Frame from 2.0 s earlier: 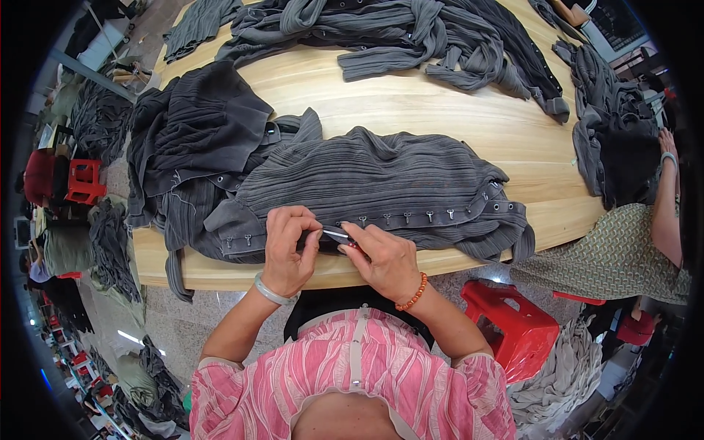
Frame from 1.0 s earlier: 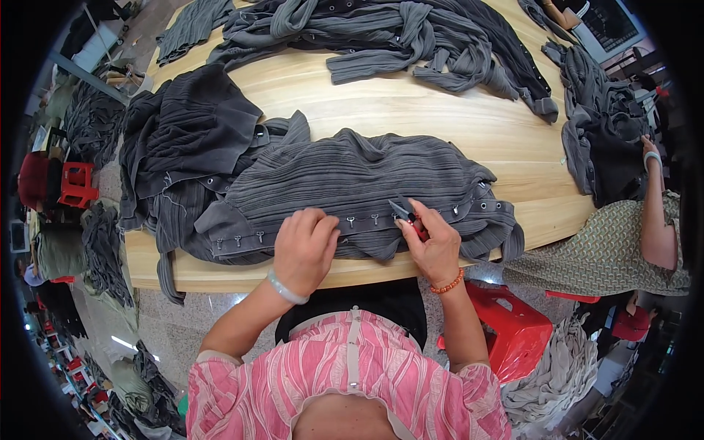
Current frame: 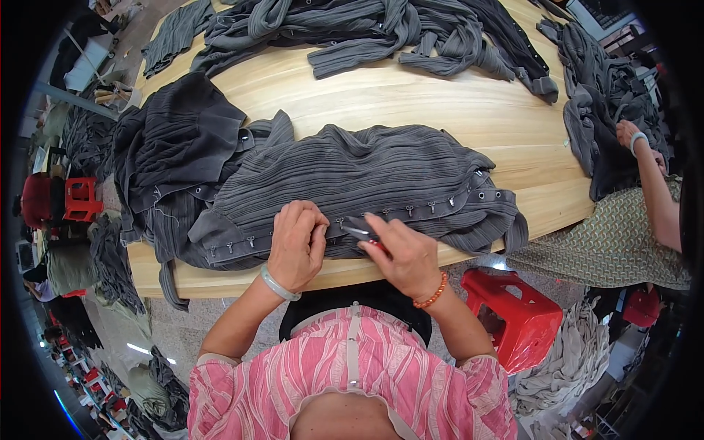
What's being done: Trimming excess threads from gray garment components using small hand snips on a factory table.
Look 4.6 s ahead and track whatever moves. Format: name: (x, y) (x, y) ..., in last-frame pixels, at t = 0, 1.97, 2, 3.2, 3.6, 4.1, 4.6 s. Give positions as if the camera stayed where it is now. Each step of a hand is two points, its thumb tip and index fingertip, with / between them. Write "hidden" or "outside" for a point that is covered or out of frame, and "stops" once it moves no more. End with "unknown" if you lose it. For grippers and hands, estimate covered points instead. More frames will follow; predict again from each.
red-handled thread snips: (364, 233) (337, 237) (337, 236) (423, 209) (425, 207) (377, 229) (448, 216)
left hand: (318, 230)/(323, 223) (316, 242)/(317, 235) (314, 245)/(316, 238) (349, 225)/(347, 219) (338, 217)/(339, 213) (341, 228)/(345, 223) (290, 318)/(282, 312)
right hand: (364, 245)/(369, 213) (338, 247)/(339, 224) (339, 246)/(341, 224) (415, 214)/(425, 192) (414, 210)/(426, 186) (373, 240)/(380, 212) (433, 212)/(447, 190)

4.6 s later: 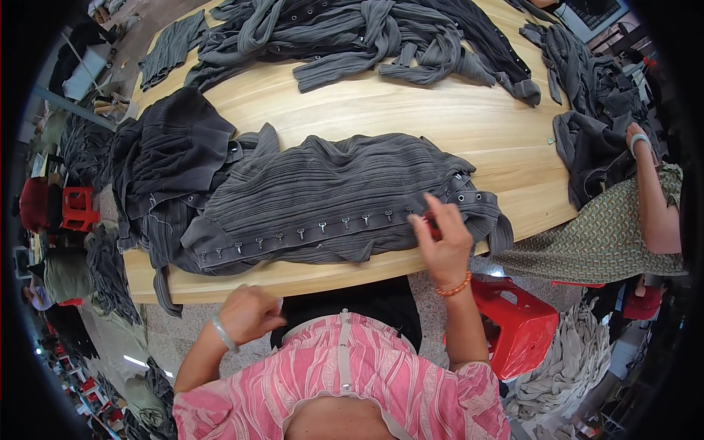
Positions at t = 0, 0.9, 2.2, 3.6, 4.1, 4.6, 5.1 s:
red-handled thread snips: (429, 220) (442, 203) (373, 234) hidden (433, 211) (395, 227) (392, 228)
gray ribbed garment with metal hooks: (334, 198) (349, 196) (350, 196) (350, 195) (353, 195) (352, 196) (346, 195)
left hand: (279, 323)/(271, 318) (346, 221)/(350, 216) (346, 230)/(347, 226) (366, 224)/(371, 211) (362, 218)/(364, 215) (363, 218)/(364, 216) (366, 225)/(366, 220)
right hand: (414, 217)/(427, 195) (431, 205)/(444, 185) (373, 245)/(377, 217) unknown

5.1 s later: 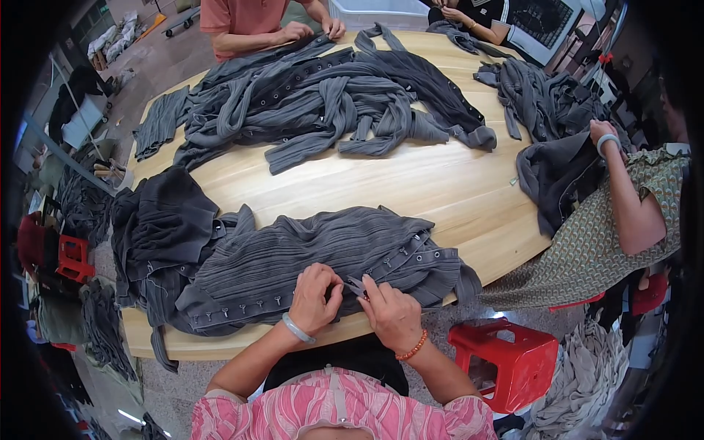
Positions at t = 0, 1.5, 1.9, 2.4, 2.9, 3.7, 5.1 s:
red-handled thread snips: (361, 289) (348, 294) (410, 254) (408, 255) (407, 280) (432, 243) (452, 285)
gray ribbed garment with metal hooks: (317, 263) (324, 263) (327, 263) (329, 261) (329, 262) (332, 261) (340, 264)
left hand: (338, 288)/(337, 284) (330, 290)/(330, 285) (360, 289)/(355, 281) (356, 273)/(356, 267) (349, 277)/(349, 275) (388, 335)/(383, 321) (368, 294)/(374, 283)
right hand: (359, 300)/(364, 275) (348, 303)/(352, 283) (402, 257)/(412, 237) (399, 259)/(410, 239) (397, 281)/(406, 258) (425, 248)/(436, 226) (455, 284)/(453, 272)

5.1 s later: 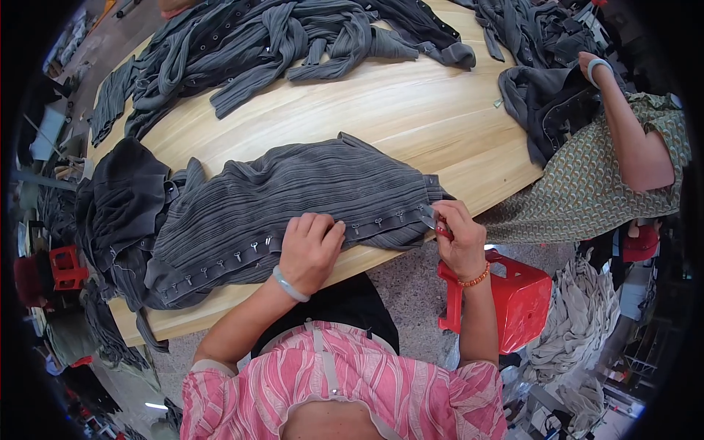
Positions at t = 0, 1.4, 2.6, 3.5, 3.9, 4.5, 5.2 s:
red-handled thread snips: (436, 223) (363, 254) (341, 247) (412, 205) (412, 208) (377, 236) (377, 233)
left hand: (340, 239)/(344, 226) (326, 248)/(326, 242) (318, 245)/(318, 239) (350, 228)/(353, 220) (347, 233)/(350, 228) (347, 236)/(349, 229) (351, 238)/(351, 230)
right hand: (439, 222)/(436, 208) (366, 264)/(371, 240) (342, 257)/(344, 234) (406, 209)/(416, 189) (406, 213)/(418, 192) (376, 247)/(385, 220) (376, 244)/(384, 219)

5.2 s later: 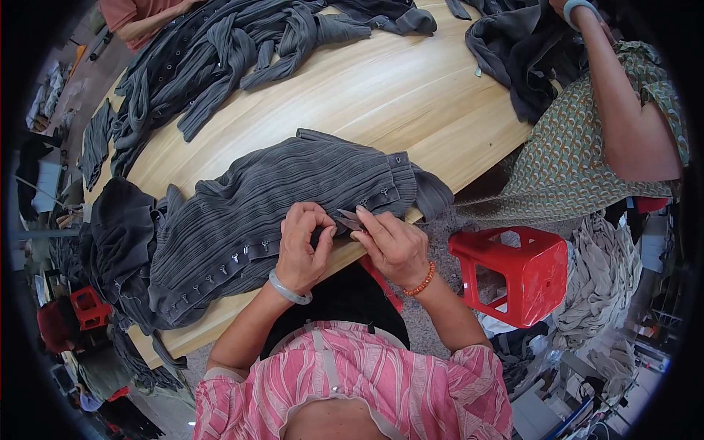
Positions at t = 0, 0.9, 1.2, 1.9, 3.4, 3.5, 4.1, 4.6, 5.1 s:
red-handled thread snips: (355, 223) (345, 238) (354, 233) (394, 179) (417, 186) (401, 181) (414, 182) (417, 184) (399, 209)
gray ribbed garment with metal hooks: (283, 213) (282, 213) (284, 211) (286, 209) (292, 210) (291, 210) (290, 205) (292, 204) (296, 204)
left hand: (330, 232)/(329, 224) (323, 232)/(320, 226) (331, 242)/(329, 235) (355, 208)/(354, 198) (385, 243)/(378, 228) (372, 209)/(368, 192) (378, 198)/(380, 186) (373, 203)/(376, 197) (374, 202)/(373, 198)
right hand: (357, 234)/(359, 207) (348, 247)/(347, 221) (355, 240)/(356, 216) (388, 186)/(395, 165) (399, 190)/(410, 172) (390, 188)/(399, 169) (398, 189)/(394, 182) (399, 185)/(398, 178) (402, 222)/(409, 194)

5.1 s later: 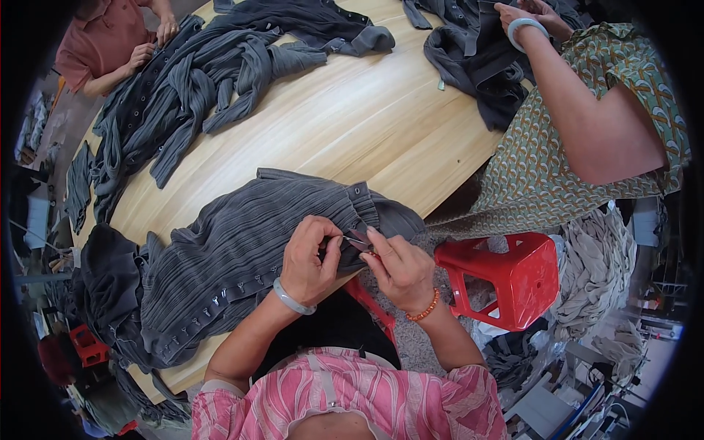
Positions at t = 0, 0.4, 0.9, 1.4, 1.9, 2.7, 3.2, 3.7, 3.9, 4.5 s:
red-handled thread snips: (362, 244) (363, 240) (354, 253) (405, 234) (385, 226) (421, 165) (413, 160) (420, 157) (406, 169) (394, 187)
gray ribbed garment with metal hooks: (261, 250) (260, 250) (261, 250) (260, 249) (249, 254) (212, 276) (216, 277) (212, 279) (220, 271) (227, 264)
left hand: (337, 240)/(335, 236) (336, 243)/(335, 238) (330, 246)/(330, 238) (362, 357)/(357, 347) (251, 311)/(243, 289) (195, 349)/(179, 332) (180, 354)/(171, 341) (176, 360)/(171, 346) (194, 358)/(173, 344) (182, 349)/(175, 335)
right hand: (367, 255)/(370, 228) (365, 250)/(366, 226) (357, 261)/(358, 234) (381, 239)/(398, 221) (371, 228)/(378, 220) (403, 173)/(411, 181) (400, 173)/(400, 167) (405, 170)/(403, 164) (392, 183)/(390, 178) (383, 195)/(381, 181)

